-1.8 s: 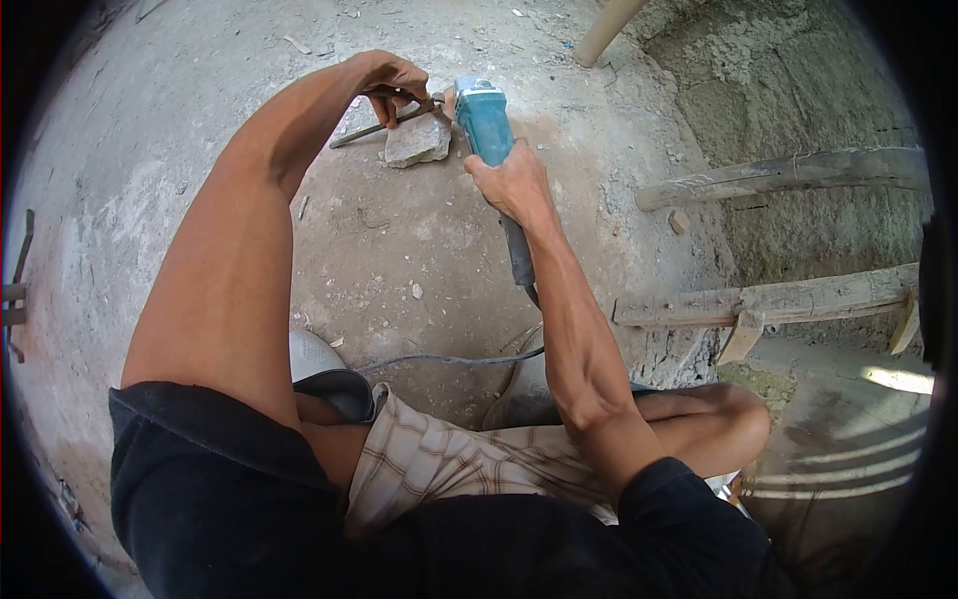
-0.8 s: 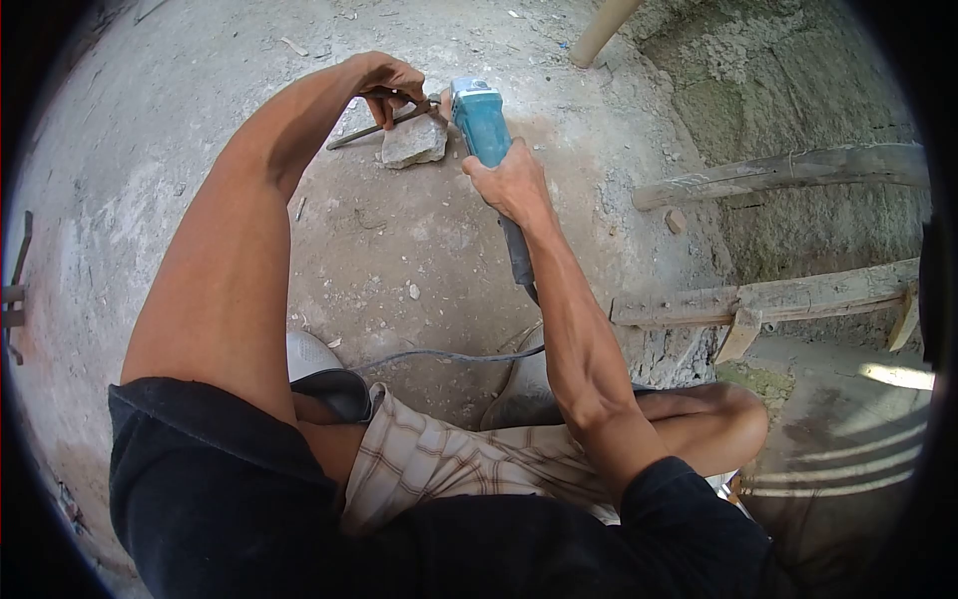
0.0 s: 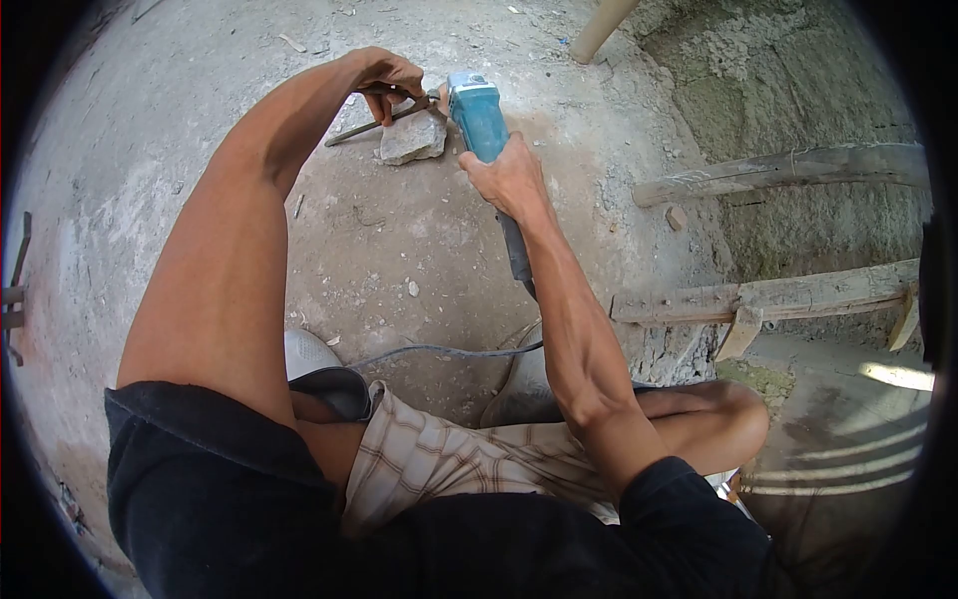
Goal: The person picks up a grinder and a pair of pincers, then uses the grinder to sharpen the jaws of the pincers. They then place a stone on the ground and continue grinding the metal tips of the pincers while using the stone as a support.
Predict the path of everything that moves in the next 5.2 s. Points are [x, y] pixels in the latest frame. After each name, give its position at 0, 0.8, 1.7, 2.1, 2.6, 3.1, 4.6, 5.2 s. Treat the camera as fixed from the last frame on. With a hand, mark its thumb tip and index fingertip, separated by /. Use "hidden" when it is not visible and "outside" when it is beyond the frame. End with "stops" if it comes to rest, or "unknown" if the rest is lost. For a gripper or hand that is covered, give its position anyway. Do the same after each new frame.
teal angle grinder: [486, 144] [490, 145] [487, 143] [497, 137] [491, 144] [489, 142] [531, 178] [517, 173]
right hand: [467, 162]/[509, 147] [473, 163]/[511, 156] [467, 162]/[510, 145] [479, 152]/[516, 144] [472, 165]/[514, 147] [469, 159]/[509, 146] [539, 163]/[516, 173] [508, 171]/[511, 180]

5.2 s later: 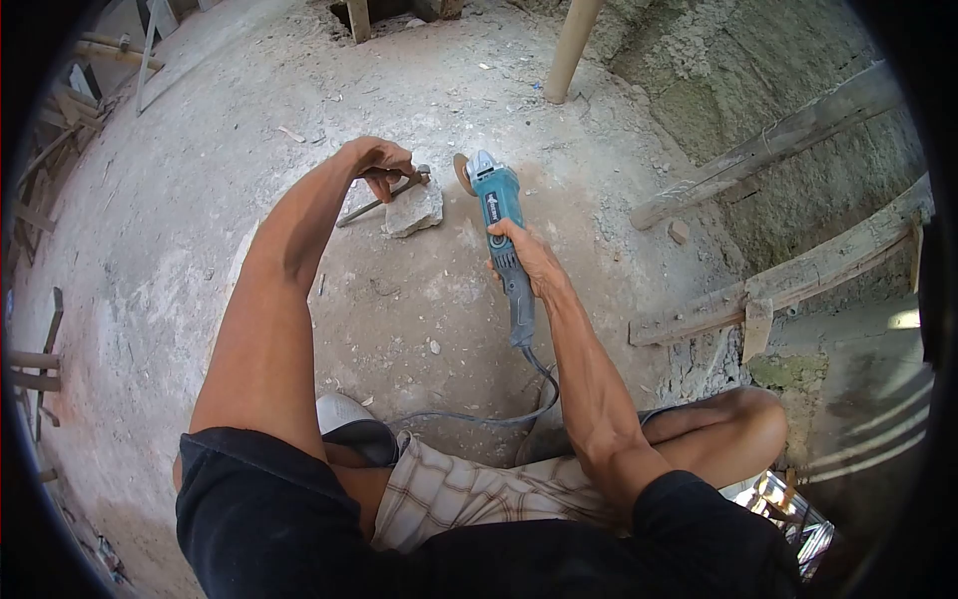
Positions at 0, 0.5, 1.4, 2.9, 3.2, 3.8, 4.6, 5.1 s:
teal angle grinder: [504, 228] [512, 234] [534, 214] [543, 223] [536, 226] [528, 228] [494, 219] [484, 217]
metal pincers: [385, 198] [384, 199] [372, 170] [408, 215] [402, 214] [380, 195] [380, 204] [377, 207]
left hand: [408, 169]/[395, 181] [407, 173]/[393, 176] [384, 141]/[368, 168] [401, 180]/[400, 172] [392, 171]/[397, 170] [396, 179]/[392, 178] [400, 193]/[388, 193] [393, 198]/[385, 190]
right hand: [494, 228]/[501, 234] [522, 221]/[494, 234] [541, 206]/[520, 217] [549, 213]/[529, 223] [542, 217]/[524, 226] [518, 222]/[518, 221] [479, 234]/[499, 221] [468, 232]/[493, 215]

